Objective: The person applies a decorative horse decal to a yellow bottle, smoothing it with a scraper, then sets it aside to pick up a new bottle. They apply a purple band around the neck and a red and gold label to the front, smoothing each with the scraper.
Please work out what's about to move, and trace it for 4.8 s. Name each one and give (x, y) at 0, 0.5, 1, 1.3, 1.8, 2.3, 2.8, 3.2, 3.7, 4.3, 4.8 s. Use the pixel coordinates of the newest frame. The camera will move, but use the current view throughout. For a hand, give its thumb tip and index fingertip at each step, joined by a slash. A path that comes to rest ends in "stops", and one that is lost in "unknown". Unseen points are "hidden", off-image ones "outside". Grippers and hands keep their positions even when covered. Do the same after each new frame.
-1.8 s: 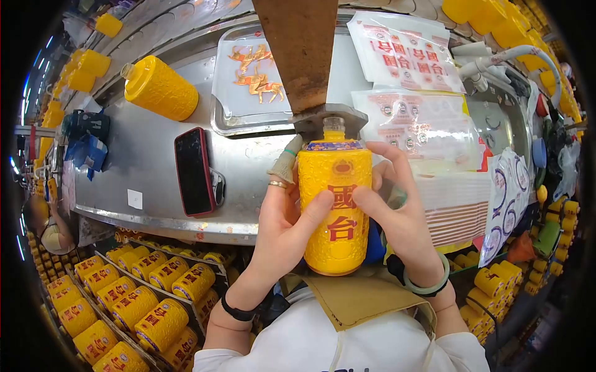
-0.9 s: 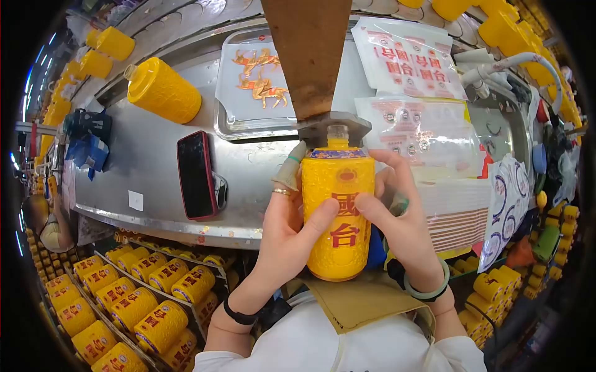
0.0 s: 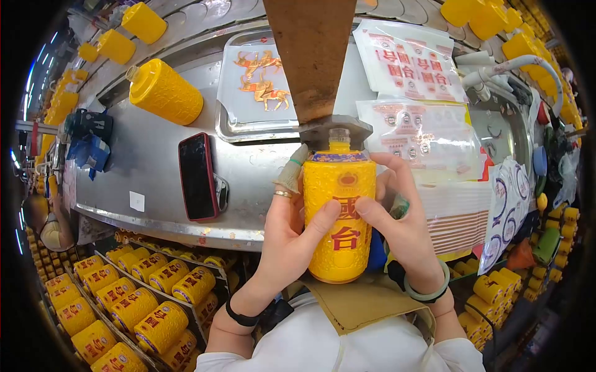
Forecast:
green and black scraper: (398, 206) (397, 181) (367, 159) (340, 174) (394, 190) (395, 194) (389, 216) (385, 206) (405, 189) (358, 265) (392, 215)
right hand: (354, 204)/(371, 160) (352, 178)/(365, 161) (399, 152)/(376, 124) (366, 173)/(336, 146) (356, 198)/(363, 159) (357, 204)/(368, 156) (352, 231)/(375, 168) (367, 220)/(379, 164) (417, 199)/(423, 158) (363, 294)/(346, 296) (395, 213)/(413, 180)

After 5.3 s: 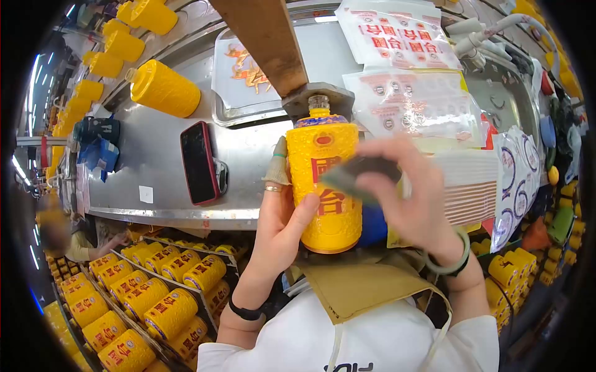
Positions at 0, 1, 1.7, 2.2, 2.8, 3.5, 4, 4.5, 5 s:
green and black scraper: (359, 177) (355, 223) (382, 110) (400, 148) (391, 168) (386, 174) (379, 172) (379, 162) (351, 232)
left hand: (316, 196)/(289, 142) (257, 177)/(276, 145) (289, 192)/(268, 140) (351, 218)/(334, 159) (340, 224)/(304, 160) (344, 218)/(296, 155) (345, 212)/(297, 151) (349, 217)/(306, 149) (279, 191)/(295, 157)
right hand: (369, 174)/(369, 146) (359, 234)/(353, 225) (373, 126)/(373, 102) (357, 153)/(373, 125) (352, 183)/(358, 131) (351, 190)/(363, 132) (385, 178)/(383, 142) (390, 168)/(387, 156) (374, 227)/(363, 226)

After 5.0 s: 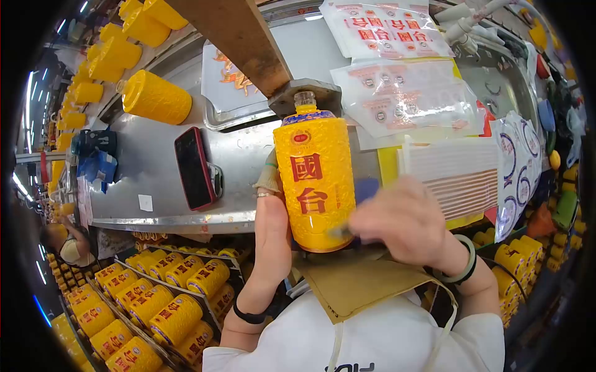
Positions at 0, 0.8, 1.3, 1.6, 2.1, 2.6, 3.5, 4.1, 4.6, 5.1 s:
green and black scraper: (343, 230) (372, 165) (366, 151) (366, 150) (366, 150) (367, 145) (373, 149) (374, 149) (352, 103) (294, 100)
left hand: (267, 192)/(284, 157) (297, 194)/(281, 150) (308, 173)/(274, 125) (313, 176)/(276, 128) (309, 176)/(276, 128) (300, 158)/(278, 119) (331, 214)/(303, 156) (337, 219)/(319, 161) (273, 173)/(265, 135) (212, 205)/(230, 144)
right hand: (367, 223)/(354, 223) (346, 185)/(351, 155) (324, 166)/(344, 141) (326, 165)/(345, 141) (326, 163)/(344, 137) (328, 153)/(346, 137) (340, 153)/(348, 143) (349, 147)/(347, 142) (358, 112)/(340, 66) (324, 104)/(295, 91)

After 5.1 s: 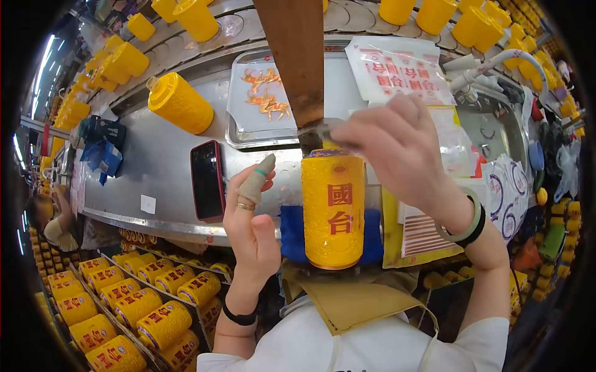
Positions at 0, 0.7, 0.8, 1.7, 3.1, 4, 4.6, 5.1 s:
green and black scraper: (337, 138) (332, 275) (323, 237) (387, 203) (420, 218) (473, 153) (457, 194) (409, 270)
right hand: (357, 144)/(342, 132) (348, 276)/(331, 279) (350, 248)/(334, 236) (386, 203)/(389, 183) (406, 212)/(401, 203) (470, 153)/(464, 140) (463, 120)/(466, 122) (395, 261)/(373, 261)

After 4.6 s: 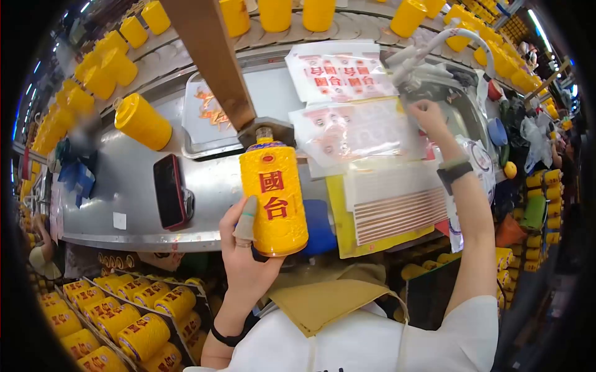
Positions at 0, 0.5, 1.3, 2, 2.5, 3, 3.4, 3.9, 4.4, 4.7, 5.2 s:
green and black scraper: (397, 171) (341, 241) (320, 214) (320, 213) (321, 213) (321, 212) (320, 213) (320, 212) (321, 212) (322, 217) (266, 226)
left hand: (287, 242)/(254, 200) (297, 272)/(237, 193) (272, 240)/(244, 193) (289, 249)/(249, 196) stops
right hand: (407, 107)/(411, 109) (327, 235)/(300, 234) (286, 223)/(302, 209) (282, 224)/(302, 207) (284, 223)/(302, 207) (284, 222)/(302, 206) (283, 225)/(303, 207) (283, 224)/(302, 206) (283, 225)/(302, 206) (294, 212)/(303, 201) (290, 229)/(267, 214)

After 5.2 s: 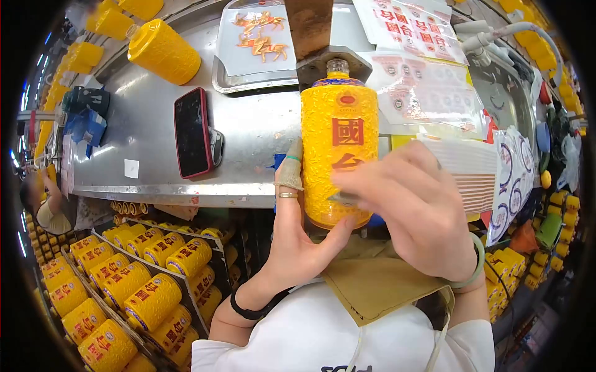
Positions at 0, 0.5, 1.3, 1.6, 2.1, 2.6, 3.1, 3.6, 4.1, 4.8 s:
yellow bottle with red characters: (339, 152) (340, 151) (340, 152) (339, 152) (342, 152) (341, 153) (339, 151) (341, 151) (322, 135) (342, 152)
green and black scraper: (345, 198) (404, 194) (399, 213) (404, 212) (388, 235) (385, 231) (402, 213) (402, 211) (397, 213) (387, 216)
small round emblem decal: (347, 196) (345, 196) (344, 196) (369, 192) (371, 192) (371, 192) (338, 195) hidden hidden (368, 190)
left hand: (352, 218)/(307, 146) (358, 214)/(308, 144) (353, 224)/(305, 145) (342, 218)/(303, 151) (352, 216)/(305, 142) (349, 248)/(317, 173) (325, 216)/(297, 172) (331, 214)/(347, 216) (315, 201)/(278, 158) (341, 214)/(305, 160)
right hand: (373, 205)/(353, 183) (411, 182)/(415, 159) (403, 206)/(407, 191) (409, 200)/(410, 187) (390, 223)/(394, 208) (387, 217)/(391, 205) (409, 199)/(411, 183) (407, 207)/(405, 180) (374, 217)/(376, 189) (381, 253)/(369, 244)

